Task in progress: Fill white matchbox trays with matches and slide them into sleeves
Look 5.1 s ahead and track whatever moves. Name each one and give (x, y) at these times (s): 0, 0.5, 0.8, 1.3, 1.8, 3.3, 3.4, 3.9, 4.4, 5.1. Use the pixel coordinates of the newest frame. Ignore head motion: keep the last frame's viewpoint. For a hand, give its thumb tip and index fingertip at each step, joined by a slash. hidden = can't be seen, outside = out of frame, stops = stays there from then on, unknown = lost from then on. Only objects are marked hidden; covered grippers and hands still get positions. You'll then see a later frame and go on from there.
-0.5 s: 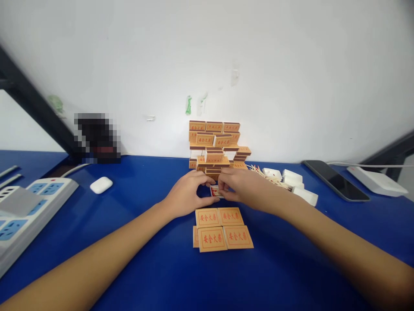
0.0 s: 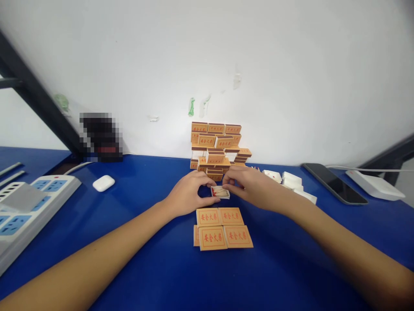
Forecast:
few red-tipped matches: hidden hidden hidden hidden hidden hidden hidden (275, 202) (276, 202) (257, 191)
right hand: (227, 185)/(229, 191) (233, 187)/(230, 192) (229, 190)/(227, 195) (225, 189)/(230, 195) (249, 176)/(255, 181) (231, 192)/(231, 197) (229, 193)/(229, 198) (268, 168)/(270, 173) (277, 203)/(281, 202) (252, 191)/(257, 195)

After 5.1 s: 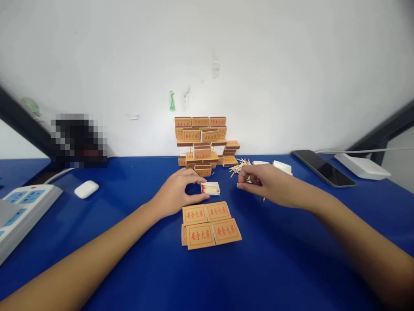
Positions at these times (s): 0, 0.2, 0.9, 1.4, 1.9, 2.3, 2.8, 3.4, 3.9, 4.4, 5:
few red-tipped matches: (243, 184) (233, 179) (208, 187) hidden hidden hidden hidden hidden hidden hidden hidden
red-tipped matchstick: hidden hidden hidden (264, 196) (263, 196) (262, 195) (261, 195) (209, 186) hidden hidden hidden
right hand: (239, 184)/(244, 187) (229, 180)/(225, 177) (210, 182)/(212, 184) (250, 175)/(254, 179) (227, 186)/(218, 186) (232, 185)/(223, 186) (264, 195)/(267, 198) (217, 185)/(216, 189) (240, 171)/(240, 173) (250, 168)/(253, 173) (250, 170)/(244, 173)

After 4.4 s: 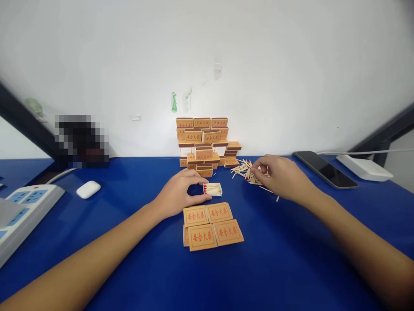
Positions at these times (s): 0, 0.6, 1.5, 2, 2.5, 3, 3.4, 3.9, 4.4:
small bunch of red-tipped matches: hidden hidden (246, 180) (236, 183) (232, 188) (233, 189) (234, 190) (234, 193) (235, 194)
right hand: (252, 170)/(255, 175) (252, 172)/(245, 175) (247, 177)/(250, 180) (236, 182)/(241, 186) (238, 185)/(237, 189) (235, 182)/(234, 187) (236, 183)/(235, 188) (231, 184)/(234, 189) (238, 179)/(235, 182)

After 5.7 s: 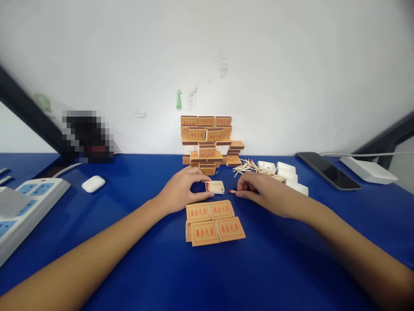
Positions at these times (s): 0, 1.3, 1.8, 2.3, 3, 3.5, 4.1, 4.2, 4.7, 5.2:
small bunch of red-tipped matches: (235, 192) (236, 189) (215, 184) (214, 187) hidden hidden hidden hidden hidden hidden
left hand: (214, 195)/(212, 183) (214, 195)/(212, 183) (213, 196)/(215, 174) (213, 196)/(215, 178) (212, 190)/(212, 177) (213, 193)/(212, 183) stops
right hand: (235, 190)/(241, 194) (239, 186)/(244, 194) (219, 183)/(223, 189) (219, 183)/(220, 188) (266, 163)/(268, 168) (258, 176)/(250, 179) (258, 177)/(251, 182) (258, 177)/(252, 182) (258, 180)/(249, 183) (250, 178)/(251, 184)

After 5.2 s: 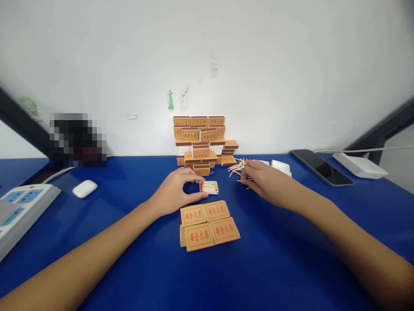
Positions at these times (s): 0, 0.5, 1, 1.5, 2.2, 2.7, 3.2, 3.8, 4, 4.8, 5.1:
small bunch of red-tipped matches: (243, 181) (237, 184) (235, 184) (234, 185) (236, 185) (231, 179) (235, 173) (230, 176) (229, 178) (212, 175) (212, 175)
right hand: (244, 178)/(245, 184) (236, 169)/(239, 176) (236, 178)/(236, 184) (235, 184)/(235, 186) (236, 182)/(241, 187) (233, 179)/(229, 179) (232, 168)/(232, 178) (227, 172)/(230, 181) (227, 172)/(230, 180) (212, 170)/(215, 177) (212, 171)/(215, 177)

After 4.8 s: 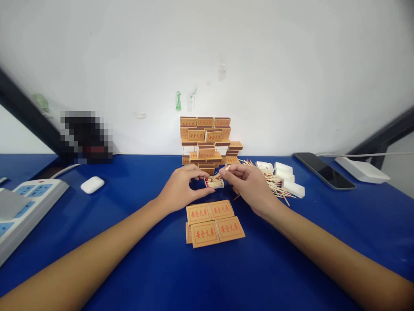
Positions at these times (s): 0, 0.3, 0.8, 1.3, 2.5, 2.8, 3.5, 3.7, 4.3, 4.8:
small bunch of red-tipped matches: (219, 175) (218, 174) (218, 176) (215, 176) (214, 178) (215, 180) (215, 183) stops
right hand: (218, 170)/(221, 176) (219, 170)/(221, 176) (223, 167)/(225, 176) (217, 170)/(216, 174) (224, 178)/(220, 179) (223, 183)/(218, 184) (225, 186)/(222, 190) (223, 185)/(221, 190) (226, 183)/(223, 187) (218, 188)/(223, 192)

